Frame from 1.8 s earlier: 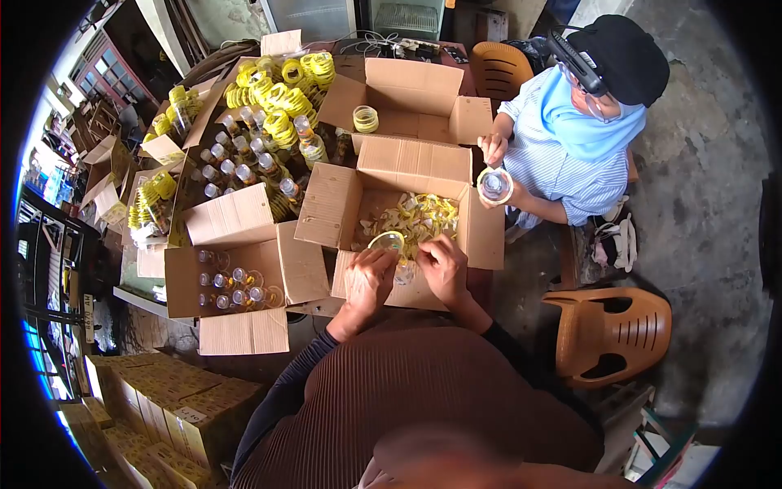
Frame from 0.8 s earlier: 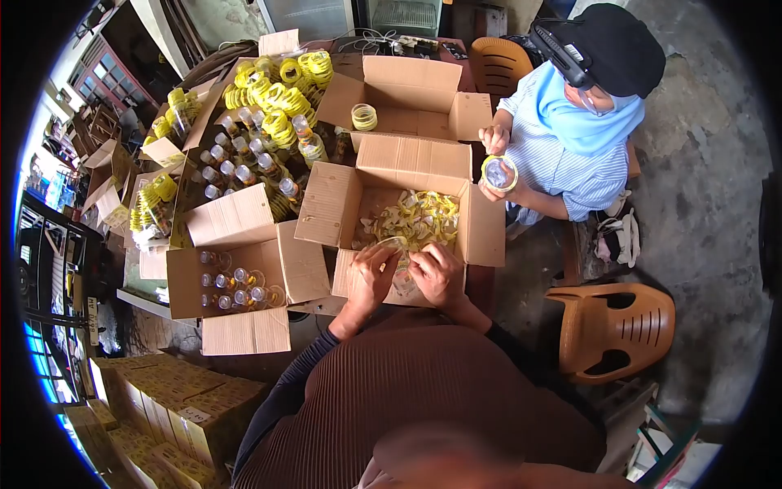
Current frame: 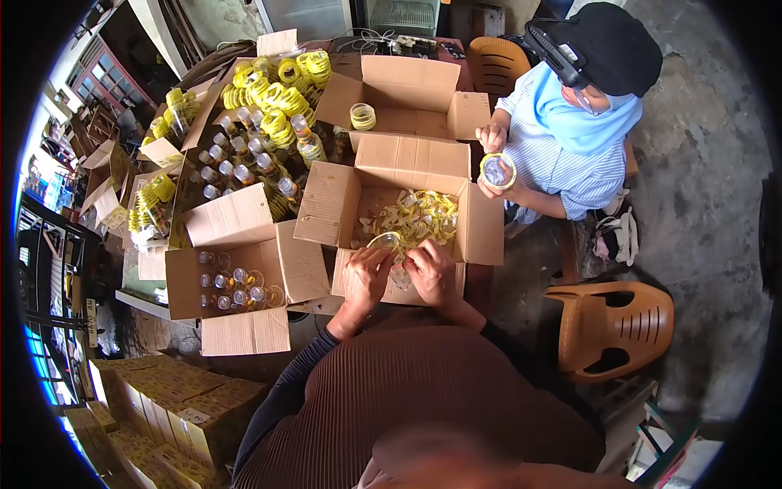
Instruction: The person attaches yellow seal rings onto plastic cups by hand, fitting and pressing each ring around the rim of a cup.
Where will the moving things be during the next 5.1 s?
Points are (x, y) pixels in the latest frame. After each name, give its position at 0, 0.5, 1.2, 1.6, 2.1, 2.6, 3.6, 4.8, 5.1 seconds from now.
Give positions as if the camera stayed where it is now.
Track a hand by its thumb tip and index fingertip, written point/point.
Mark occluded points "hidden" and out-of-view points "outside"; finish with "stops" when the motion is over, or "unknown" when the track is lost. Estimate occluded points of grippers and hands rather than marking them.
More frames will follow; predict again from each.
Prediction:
clear plastic cup with yellow rim: (390, 254) (399, 262) (392, 251) (389, 250) (383, 256) (383, 263) (373, 274) (247, 276) (262, 263)
grey cutter blade: hidden hidden hidden hidden (405, 257) (387, 249) (413, 273) (381, 268) (365, 262)
left hand: (392, 252)/(391, 247) (388, 251)/(392, 249) (393, 257)/(392, 252) (393, 261)/(395, 254) (394, 266)/(368, 227) (384, 276)/(375, 247) (358, 257)/(360, 244) (242, 271)/(233, 267) (261, 261)/(255, 254)
right hand: (409, 256)/(410, 253) (407, 254)/(410, 248) (412, 255)/(414, 251) (417, 255)/(418, 252) (411, 257)/(414, 253) (402, 249)/(405, 245) (424, 271)/(425, 266) (397, 266)/(394, 261) (385, 263)/(383, 256)

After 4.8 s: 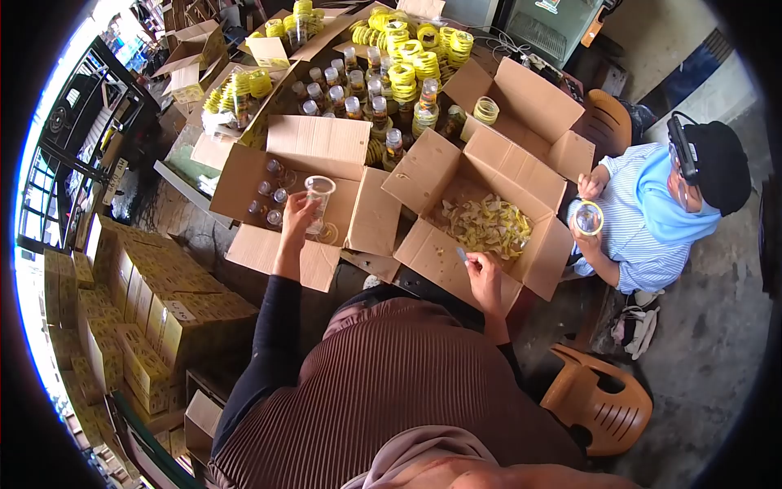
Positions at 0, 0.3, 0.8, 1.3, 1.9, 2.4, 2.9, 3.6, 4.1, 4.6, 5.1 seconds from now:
clear plastic cup with yellow rim: (316, 203) (332, 197) hidden hidden hidden hidden hidden hidden hidden hidden hidden
grey cutter blade: (462, 254) (455, 247) (472, 271) (469, 271) (467, 270) (473, 277) stops
stack of yellow-rimmed plastic cups: (392, 152) (392, 152) (392, 152) (392, 152) (392, 152) (393, 150) (390, 143) (408, 110) (456, 186) (419, 149) (396, 138)
clear plastic cup with yellow rim: hidden hidden hidden hidden hidden hidden hidden hidden (489, 215) (505, 207) (504, 232)
left hand: (315, 196)/(305, 187) (333, 195)/(329, 186) (338, 212)/(340, 201) (350, 187)/(345, 170) (397, 140)/(389, 118) (405, 150)/(394, 140) (400, 140)/(397, 134) (393, 108)/(405, 107) (447, 170)/(466, 179) (410, 141)/(421, 143) (407, 142)/(398, 127)
right hand: (468, 259)/(468, 254) (460, 251)/(462, 245) (476, 273)/(478, 268) (479, 273)/(480, 267) (482, 269)/(485, 265) (484, 295)/(487, 292) (483, 289)/(483, 286) (482, 256)/(485, 251) (476, 225)/(509, 193) (499, 232)/(530, 220) (498, 253)/(528, 241)

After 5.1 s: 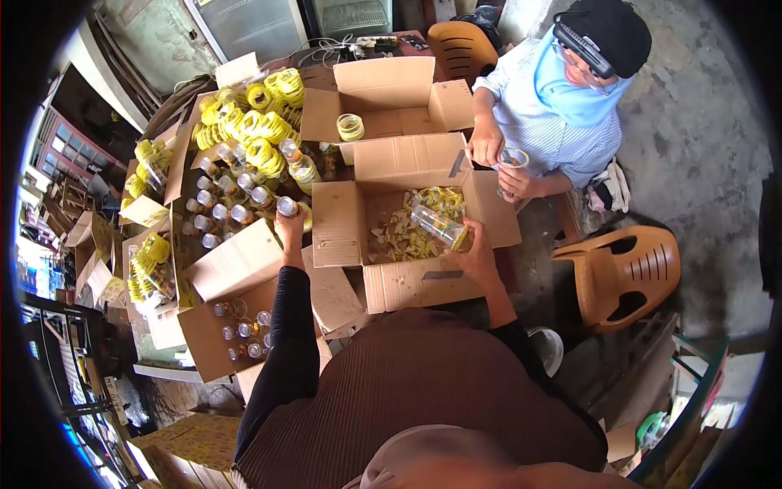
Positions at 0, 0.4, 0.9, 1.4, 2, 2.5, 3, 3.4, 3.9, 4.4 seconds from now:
clear plastic cup with yellow rim: (440, 227) (442, 231) (427, 251) (423, 274) (434, 278) (430, 264) (417, 260) (426, 252) (429, 262) (429, 258)
left hand: (306, 208)/(289, 201) (311, 214)/(289, 212) (423, 268)/(419, 227) (442, 278)/(422, 255) (450, 292)/(435, 266) (440, 268)/(428, 256) (428, 263)/(407, 250) (430, 260)/(411, 240) (450, 272)/(425, 244) (439, 262)/(418, 246)
right hand: (448, 248)/(466, 219) (453, 253)/(471, 223) (430, 263)/(438, 227) (434, 268)/(441, 254) (441, 264)/(441, 256) (429, 234)/(433, 236) (445, 203)/(445, 201) (428, 236)/(434, 228) (434, 248)/(435, 242) (428, 235)/(432, 234)

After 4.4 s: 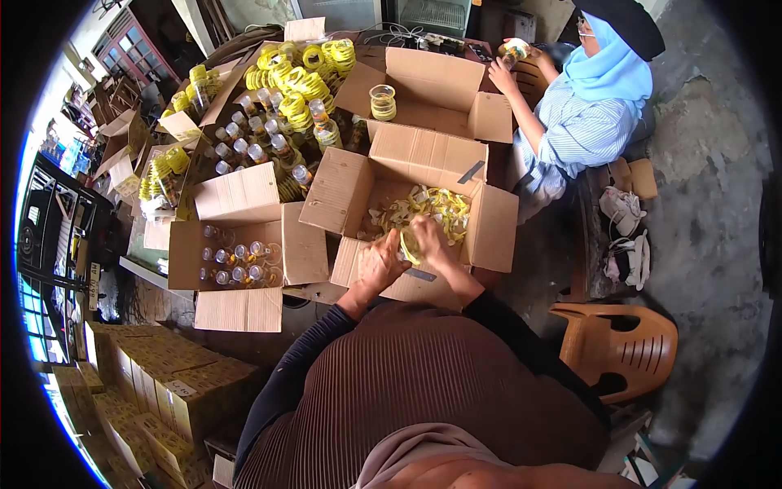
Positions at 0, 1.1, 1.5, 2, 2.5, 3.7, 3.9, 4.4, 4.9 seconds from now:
left hand: (411, 256)/(395, 232) (418, 250)/(404, 225) (416, 249)/(400, 219) (410, 263)/(405, 234) (422, 258)/(407, 233) (418, 255)/(403, 226) (416, 259)/(404, 228) (406, 271)/(407, 245) (421, 250)/(407, 232)
right hand: (410, 226)/(415, 227) (456, 188)/(458, 194) (420, 215)/(428, 211) (407, 237)/(415, 228) (416, 227)/(422, 225) (416, 217)/(425, 212) (403, 233)/(413, 221) (408, 241)/(415, 234) (415, 215)/(420, 219)

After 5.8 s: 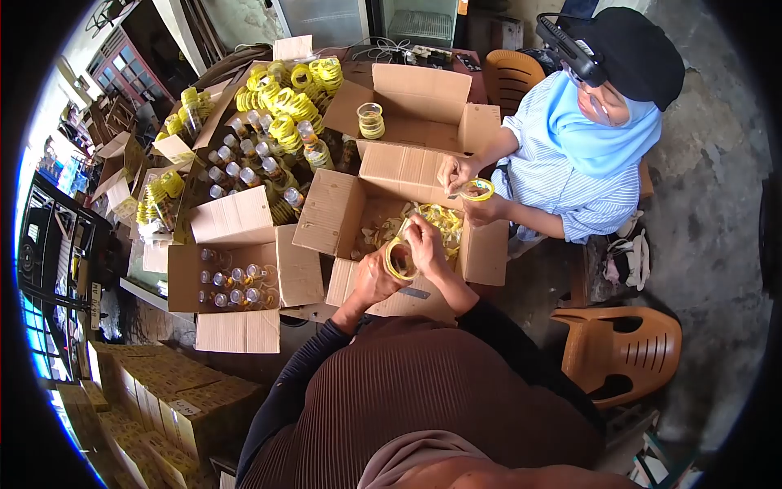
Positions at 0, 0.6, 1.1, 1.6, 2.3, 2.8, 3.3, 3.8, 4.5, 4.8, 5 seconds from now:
grey cutter blade: (413, 292) (413, 292) (413, 292) (413, 292) (399, 277) (412, 257) (407, 239) (404, 248) (401, 250) (407, 246) (412, 242)
clear plastic cup with yellow rim: (397, 260) (381, 253) (391, 263) (390, 266) (377, 259) (370, 256) (375, 248) (382, 249) (382, 248) (390, 251) (394, 248)
left hand: (411, 273)/(403, 252) (397, 262)/(376, 235) (399, 266)/(387, 243) (404, 272)/(390, 248) (390, 271)/(376, 245) (366, 264)/(374, 238) (385, 257)/(366, 226) (391, 258)/(384, 250) (385, 254)/(384, 246) (400, 256)/(397, 249) (401, 259)/(399, 251)
right hand: (405, 223)/(411, 227) (418, 234)/(419, 230) (401, 251)/(405, 244) (408, 245)/(403, 251) (406, 284)/(411, 267) (414, 256)/(415, 250) (413, 247)/(413, 236) (413, 256)/(412, 247) (412, 258)/(412, 252) (412, 255)/(411, 249) (418, 248)/(419, 242)

